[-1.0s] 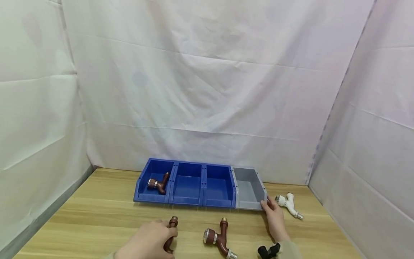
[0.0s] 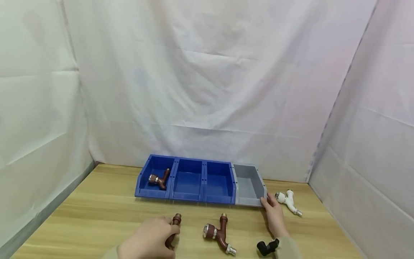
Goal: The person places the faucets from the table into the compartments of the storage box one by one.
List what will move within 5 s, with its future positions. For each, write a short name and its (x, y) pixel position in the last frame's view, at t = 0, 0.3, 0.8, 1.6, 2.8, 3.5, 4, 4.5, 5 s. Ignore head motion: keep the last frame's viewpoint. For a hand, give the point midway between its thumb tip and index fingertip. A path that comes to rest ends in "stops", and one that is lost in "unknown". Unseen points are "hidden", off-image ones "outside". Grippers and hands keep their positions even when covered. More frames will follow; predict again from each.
left hand: (172, 252) (173, 253) (173, 253) (174, 251) (176, 251) (178, 249) (181, 248) stops

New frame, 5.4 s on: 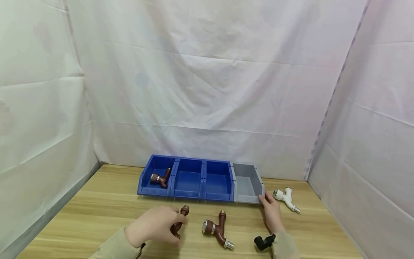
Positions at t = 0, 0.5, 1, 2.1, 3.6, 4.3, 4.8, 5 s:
brown faucet: (177, 224) (177, 222) (178, 220) (179, 215) (181, 209) (183, 203) stops
left hand: (182, 238) (181, 237) (182, 234) (183, 229) (186, 224) (188, 217) stops

